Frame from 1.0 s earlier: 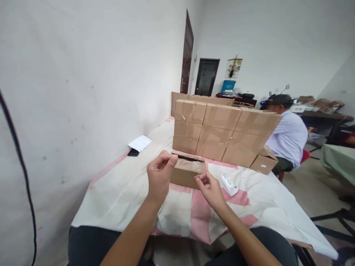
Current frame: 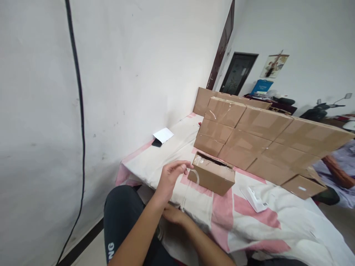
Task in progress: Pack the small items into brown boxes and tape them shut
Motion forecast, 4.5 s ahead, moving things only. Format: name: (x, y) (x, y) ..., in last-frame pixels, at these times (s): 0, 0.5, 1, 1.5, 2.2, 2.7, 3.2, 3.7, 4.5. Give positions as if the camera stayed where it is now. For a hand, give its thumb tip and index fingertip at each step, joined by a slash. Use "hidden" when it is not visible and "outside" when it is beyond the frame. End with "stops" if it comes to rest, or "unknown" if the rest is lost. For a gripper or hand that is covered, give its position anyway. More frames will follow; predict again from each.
small brown cardboard box with handwriting: (212, 174) (212, 174) (212, 174) (212, 171) (223, 185) (223, 189) (226, 195) (230, 194) (234, 199)
strip of clear tape: (195, 174) (222, 176) (225, 167) (216, 171) (231, 183) (231, 190) (240, 191) (238, 183) (240, 193)
left hand: (186, 164)/(191, 165) (218, 166)/(201, 140) (226, 161)/(215, 146) (205, 166)/(203, 158) (219, 193)/(220, 183) (221, 204)/(228, 195) (235, 228)/(241, 219) (224, 194)/(230, 188) (238, 193)/(241, 194)
right hand: (152, 210)/(152, 209) (223, 196)/(218, 198) (224, 169)/(223, 176) (235, 179)/(233, 184) (242, 178)/(240, 179) (236, 190)/(234, 173) (244, 183)/(244, 168) (243, 184)/(240, 172) (242, 194)/(235, 178)

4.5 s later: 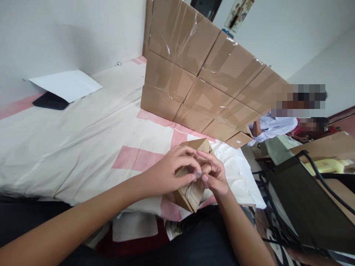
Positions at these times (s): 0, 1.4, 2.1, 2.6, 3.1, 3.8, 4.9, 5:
small brown cardboard box with handwriting: (190, 176) (191, 174) (189, 175) (191, 174) (193, 175) (193, 174) (198, 173) (199, 173)
strip of clear tape: (199, 174) (193, 169) (188, 163) (192, 166) (208, 176) (207, 164) (199, 186) (200, 187)
left hand: (196, 175)/(200, 176) (186, 165)/(190, 170) (178, 154)/(170, 158) (181, 165)/(187, 157) (180, 169)/(185, 159) (182, 168)/(188, 159) (196, 180)/(197, 179) (197, 182)/(189, 187)
right hand: (201, 176)/(194, 152) (196, 173)/(191, 154) (196, 174)/(190, 158) (200, 174)/(191, 156) (211, 169)/(200, 156) (210, 159)/(208, 152) (204, 197)/(186, 158) (206, 195)/(191, 158)

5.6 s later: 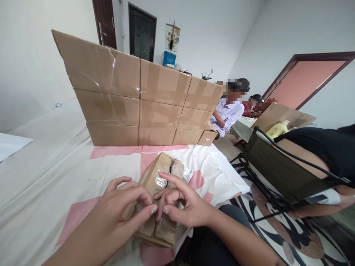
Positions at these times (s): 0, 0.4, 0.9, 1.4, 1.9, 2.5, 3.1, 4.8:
small brown cardboard box with handwriting: (159, 199) (158, 200) (158, 200) (156, 197) (156, 197) (155, 197) (158, 197) (136, 209)
strip of clear tape: (159, 208) (157, 200) (160, 185) (157, 188) (154, 184) (154, 186) (157, 186) (149, 197)
small white label with blue border: hidden hidden hidden hidden hidden hidden (208, 169) (220, 169)
left hand: (154, 205)/(146, 212) (145, 198)/(143, 196) (150, 181)/(144, 185) (144, 185)/(137, 187) (138, 185)/(135, 185) (138, 185)/(133, 180) (140, 193)/(137, 192) (104, 237)/(137, 197)
right hand: (162, 213)/(157, 174) (165, 213)/(161, 176) (168, 187)/(168, 174) (171, 183)/(173, 179) (168, 180)/(172, 174) (167, 182)/(173, 171) (173, 181)/(172, 174) (217, 166)/(217, 167)

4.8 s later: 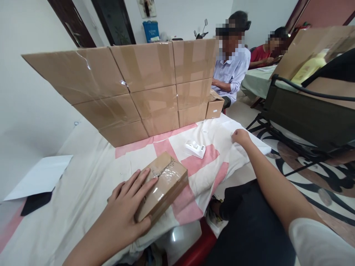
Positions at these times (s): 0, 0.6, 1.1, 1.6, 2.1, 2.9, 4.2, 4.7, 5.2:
small brown cardboard box with handwriting: (158, 188) (154, 189) (156, 186) (160, 180) (161, 168) (161, 168) (161, 168) (152, 172) (151, 173)
strip of clear tape: (165, 177) (162, 177) (164, 174) (164, 169) (165, 163) (165, 163) (165, 163) (158, 172) (157, 173)
small white label with blue border: (233, 137) (186, 155) (191, 160) (195, 158) (187, 172) (178, 182) (185, 169) (183, 163) (178, 171)
left hand: (142, 210)/(156, 179) (133, 211)/(147, 180) (133, 206)/(148, 180) (138, 201)/(150, 176) (171, 198)/(175, 190) (167, 195)/(172, 196) (162, 188)/(163, 179) (147, 192)/(145, 166) (146, 193)/(146, 168)
right hand: (230, 135)/(230, 136) (185, 158)/(184, 160) (185, 165)/(182, 163) (187, 164)/(182, 160) (184, 182)/(180, 172) (178, 192)/(172, 178) (181, 178)/(180, 171) (177, 168)/(178, 167) (172, 176)/(174, 167)

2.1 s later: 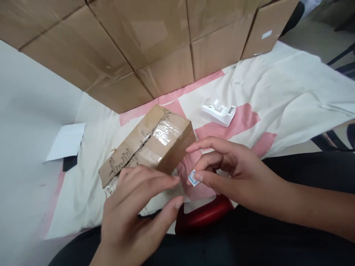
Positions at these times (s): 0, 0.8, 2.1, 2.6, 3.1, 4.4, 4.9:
strip of clear tape: (158, 140) (158, 140) (158, 140) (153, 152) stops
small white label with blue border: (194, 177) (176, 192) (188, 165) (190, 141) (180, 151) stops
left hand: (172, 193)/(176, 185) (166, 187)/(171, 193) (160, 174)/(159, 163) (144, 173)/(139, 141) stops
right hand: (192, 177)/(186, 156) (179, 195)/(170, 167) (186, 168)/(187, 154) (186, 144)/(188, 142) (180, 153)/(183, 141) (182, 156)/(185, 144) (177, 152)/(184, 146)

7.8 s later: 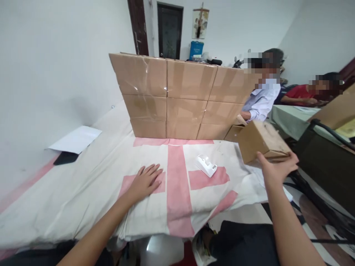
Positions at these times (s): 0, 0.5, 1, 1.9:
small brown cardboard box with handwriting: (262, 143) (243, 141) (242, 145) (242, 145)
strip of clear tape: (273, 140) (247, 135) stops
white paper sheet: (76, 139) (76, 139) (109, 147) (168, 162)
right hand: (255, 154)/(286, 151) (233, 147)/(258, 144) (194, 149)/(199, 138) (176, 178)/(176, 157)

